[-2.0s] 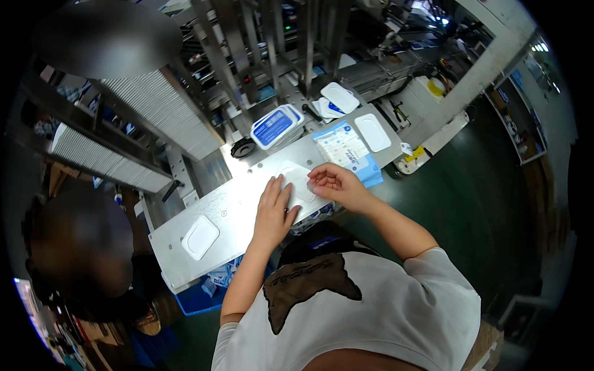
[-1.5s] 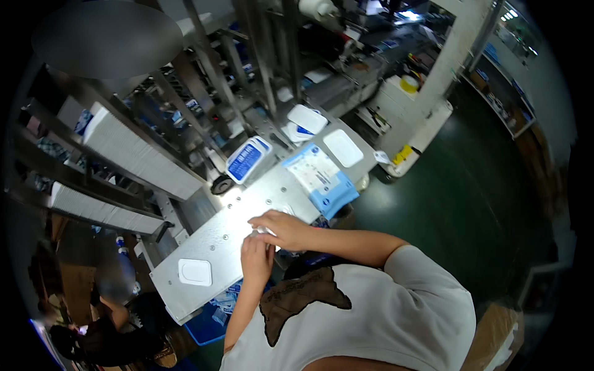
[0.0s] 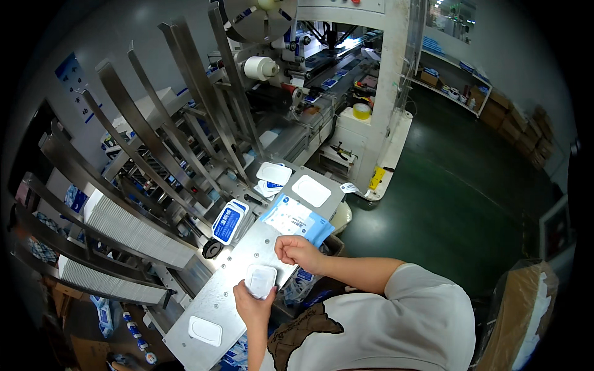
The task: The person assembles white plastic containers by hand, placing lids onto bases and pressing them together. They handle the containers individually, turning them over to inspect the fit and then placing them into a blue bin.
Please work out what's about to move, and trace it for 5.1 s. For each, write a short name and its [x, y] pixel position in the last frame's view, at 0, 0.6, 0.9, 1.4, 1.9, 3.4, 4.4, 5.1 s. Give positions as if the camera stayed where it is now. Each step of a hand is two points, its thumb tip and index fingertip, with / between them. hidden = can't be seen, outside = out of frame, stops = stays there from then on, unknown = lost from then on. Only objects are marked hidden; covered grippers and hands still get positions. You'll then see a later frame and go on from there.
white plastic lid: [261, 281] [266, 270] [268, 273] [273, 294] [276, 294] [245, 308] [263, 286] [273, 284]
small white printed label: [350, 188] [350, 188] [350, 188] [350, 188] [350, 188] [344, 188] [332, 194] [332, 194]
left hand: [275, 289]/[246, 281] [282, 284]/[252, 269] [277, 284]/[251, 270] [238, 275]/[257, 261] [256, 279]/[262, 259] [208, 308]/[228, 284] [221, 294]/[251, 252] [230, 282]/[273, 260]
right hand: [280, 256]/[276, 257] [265, 280]/[260, 257] [262, 266]/[260, 260] [256, 280]/[251, 275] [270, 276]/[269, 275] [343, 187]/[346, 182] [259, 276]/[256, 265] [265, 275]/[262, 273]

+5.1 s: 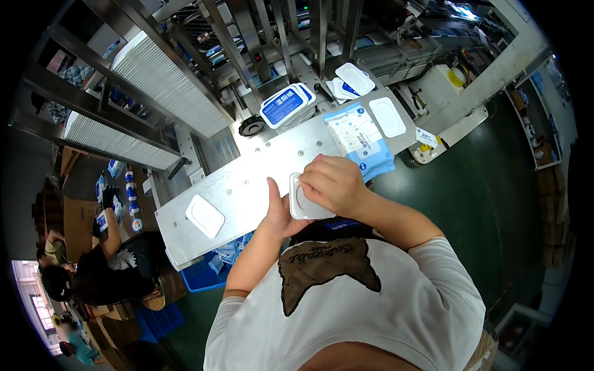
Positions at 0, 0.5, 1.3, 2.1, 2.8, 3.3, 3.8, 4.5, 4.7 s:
white plastic lid: [310, 198] [313, 212] [283, 201] [292, 191] [273, 203] [255, 223] [251, 227] [275, 203] [278, 199]
small white printed label: [426, 137] [426, 137] [425, 138] [421, 134] [398, 171] hidden hidden hidden hidden
left hand: [262, 175]/[319, 168] [309, 206]/[312, 154] [261, 209]/[268, 155] [258, 187]/[287, 149] [240, 199]/[268, 165] [222, 222]/[245, 188] [217, 228]/[243, 193] [240, 191]/[281, 162] [248, 187]/[282, 161]
right hand: [308, 183]/[307, 180] [312, 188]/[317, 185] [434, 132]/[435, 131] [415, 127]/[419, 119] [401, 172]/[405, 171] [345, 176]/[350, 175] [346, 180]/[352, 177] [282, 222]/[277, 214] [281, 221]/[279, 213]

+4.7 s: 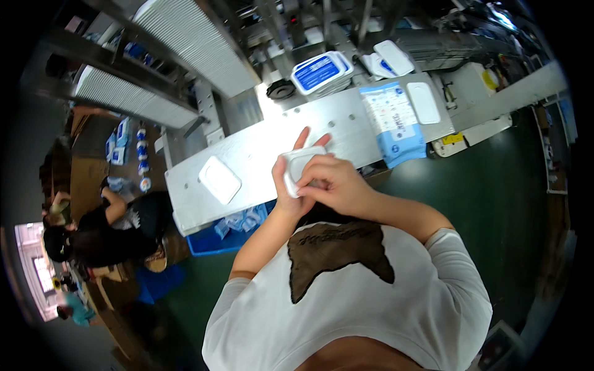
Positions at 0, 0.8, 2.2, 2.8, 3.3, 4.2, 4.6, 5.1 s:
white plastic lid: [303, 170] [314, 172] [278, 164] [279, 174] [299, 168] [311, 185] stops
left hand: [273, 153]/[310, 129] [335, 195]/[323, 137] [296, 175]/[277, 136] [296, 185]/[277, 145] [263, 161]/[304, 131] [276, 167]/[330, 152] [278, 159]/[336, 148] [274, 158]/[338, 153]
right hand: [305, 193]/[303, 184] [328, 189]/[329, 179] [442, 153]/[443, 146] [434, 144]/[440, 133] [439, 152]/[450, 131] [317, 165]/[309, 160] [335, 153]/[326, 146] [332, 162]/[324, 158]

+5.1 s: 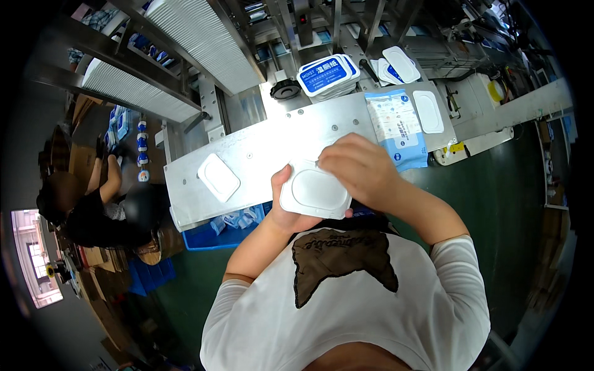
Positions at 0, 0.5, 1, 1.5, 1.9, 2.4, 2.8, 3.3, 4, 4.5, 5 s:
white plastic lid: [316, 190] [318, 195] [316, 194] [321, 189] [324, 195] [315, 190] [316, 194] [294, 169] [288, 172] [290, 174] [279, 180]
left hand: [276, 160]/[341, 159] [289, 158]/[351, 163] [289, 154]/[345, 158] [295, 149]/[355, 155] [313, 190]/[339, 166] [307, 191]/[337, 166] [307, 189]/[334, 162] [276, 158]/[315, 136] [269, 162]/[302, 141] [272, 162]/[310, 142] [250, 171]/[286, 140]
right hand: [335, 169]/[328, 165] [336, 159]/[329, 145] [320, 172]/[314, 166] [362, 146]/[364, 137] [323, 173]/[321, 166] [322, 161]/[320, 155] [322, 164]/[318, 159] [313, 204]/[308, 199] [335, 177]/[329, 172] [317, 194]/[309, 192] [360, 185]/[355, 168]

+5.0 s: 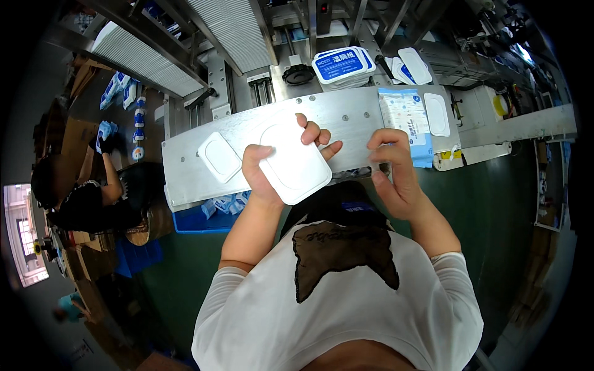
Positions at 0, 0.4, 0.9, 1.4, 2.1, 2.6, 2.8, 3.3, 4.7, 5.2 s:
white plastic lid: [292, 161] [300, 157] [295, 158] [294, 161] [295, 166] [296, 164] [297, 166] [294, 169] [208, 157] [229, 160]
left hand: [263, 149]/[302, 121] [274, 158]/[313, 123] [275, 158]/[309, 125] [274, 161]/[311, 127] [271, 160]/[315, 133] [274, 157]/[314, 126] [275, 159]/[318, 130] [272, 160]/[315, 133] [199, 155]/[189, 146] [238, 193]/[235, 137]
right hand: [373, 175]/[370, 158] [346, 165]/[345, 158] [340, 164]/[337, 162] [339, 160]/[337, 153] [340, 155]/[337, 147] [337, 164]/[331, 155] [340, 165]/[338, 155] [341, 160]/[341, 152] unknown

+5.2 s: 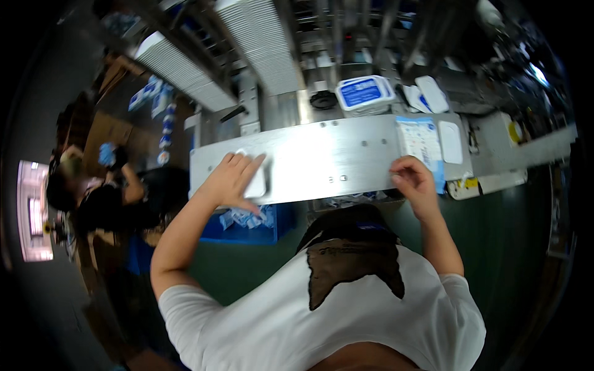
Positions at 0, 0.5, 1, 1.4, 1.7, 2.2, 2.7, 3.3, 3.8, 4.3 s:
white plastic lid: [252, 175] [251, 176] [248, 164] [244, 167] stops
white plastic lid: [450, 142] [450, 142] [443, 139] [436, 134] [363, 171] [345, 184] [339, 184] [340, 185] [336, 194] [336, 195]
left hand: [258, 207]/[259, 154] [261, 194]/[254, 157] [261, 174]/[254, 147] [307, 180]/[305, 150] [382, 194]/[363, 117] [345, 203]/[344, 135] [340, 207]/[337, 139] [339, 207]/[337, 142] [332, 215]/[336, 147] [332, 217]/[341, 149]
right hand: [394, 180]/[394, 171] [414, 173]/[415, 164] [447, 136]/[449, 133] [440, 136]/[441, 130] [374, 170]/[374, 163] [370, 180]/[366, 174] [370, 181]/[369, 172] [356, 185]/[355, 177] [384, 178]/[385, 171] [374, 181]/[371, 172]

